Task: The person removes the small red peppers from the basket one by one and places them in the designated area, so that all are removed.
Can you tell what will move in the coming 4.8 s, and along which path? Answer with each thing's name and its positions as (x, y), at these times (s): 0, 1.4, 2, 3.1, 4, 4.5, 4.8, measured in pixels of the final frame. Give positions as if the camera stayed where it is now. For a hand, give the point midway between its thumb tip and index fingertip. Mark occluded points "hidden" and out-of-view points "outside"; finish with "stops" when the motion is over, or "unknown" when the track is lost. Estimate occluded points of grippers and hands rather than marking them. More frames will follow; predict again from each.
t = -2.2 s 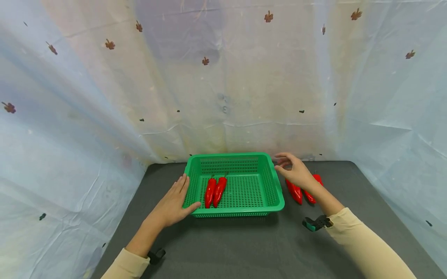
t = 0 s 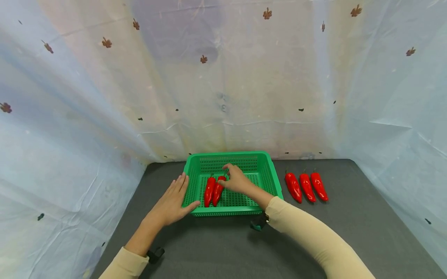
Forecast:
small red pepper: (218, 191) (218, 191) (219, 190) (222, 191) (221, 181) (230, 172) (237, 170)
right hand: (217, 176) (216, 183) (217, 187) (218, 187) (219, 175) (228, 166) (236, 164)

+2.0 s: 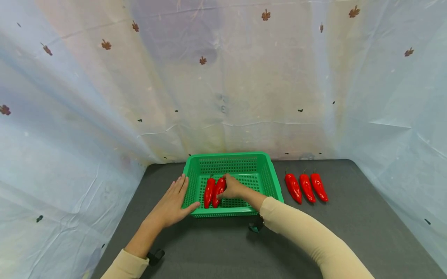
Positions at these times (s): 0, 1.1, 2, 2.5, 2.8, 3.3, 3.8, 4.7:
small red pepper: (219, 191) (222, 192) (221, 182) (230, 173) (237, 171) (251, 166) (267, 163) (301, 164)
right hand: (216, 188) (218, 188) (219, 176) (228, 167) (235, 165) (250, 160) (267, 157) (302, 158)

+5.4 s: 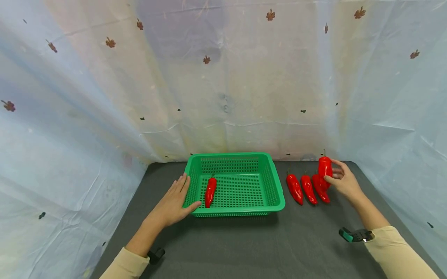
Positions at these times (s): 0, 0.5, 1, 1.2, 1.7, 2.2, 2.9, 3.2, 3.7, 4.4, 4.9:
small red pepper: (325, 173) (332, 180) (331, 187) stops
right hand: (326, 168) (334, 177) (334, 183) (333, 185) (331, 185) (330, 185) (336, 180) (330, 174) (312, 167) (288, 161) (268, 161)

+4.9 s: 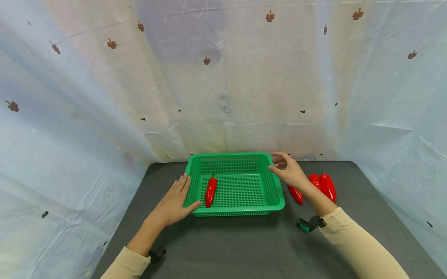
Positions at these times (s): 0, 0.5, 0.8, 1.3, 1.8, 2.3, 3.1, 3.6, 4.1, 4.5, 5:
right hand: (268, 161) (248, 163) (238, 166) (224, 169) (213, 175) (208, 177) (208, 183) (206, 185) (206, 187) (208, 189) (210, 182)

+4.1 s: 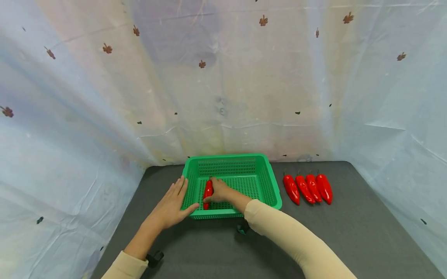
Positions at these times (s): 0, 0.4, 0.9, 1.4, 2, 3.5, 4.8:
small red pepper: (208, 194) (209, 194) (211, 188) (213, 182) (219, 177) (284, 164) (333, 178)
right hand: (203, 189) (205, 191) (207, 184) (209, 177) (216, 172) (284, 159) (336, 175)

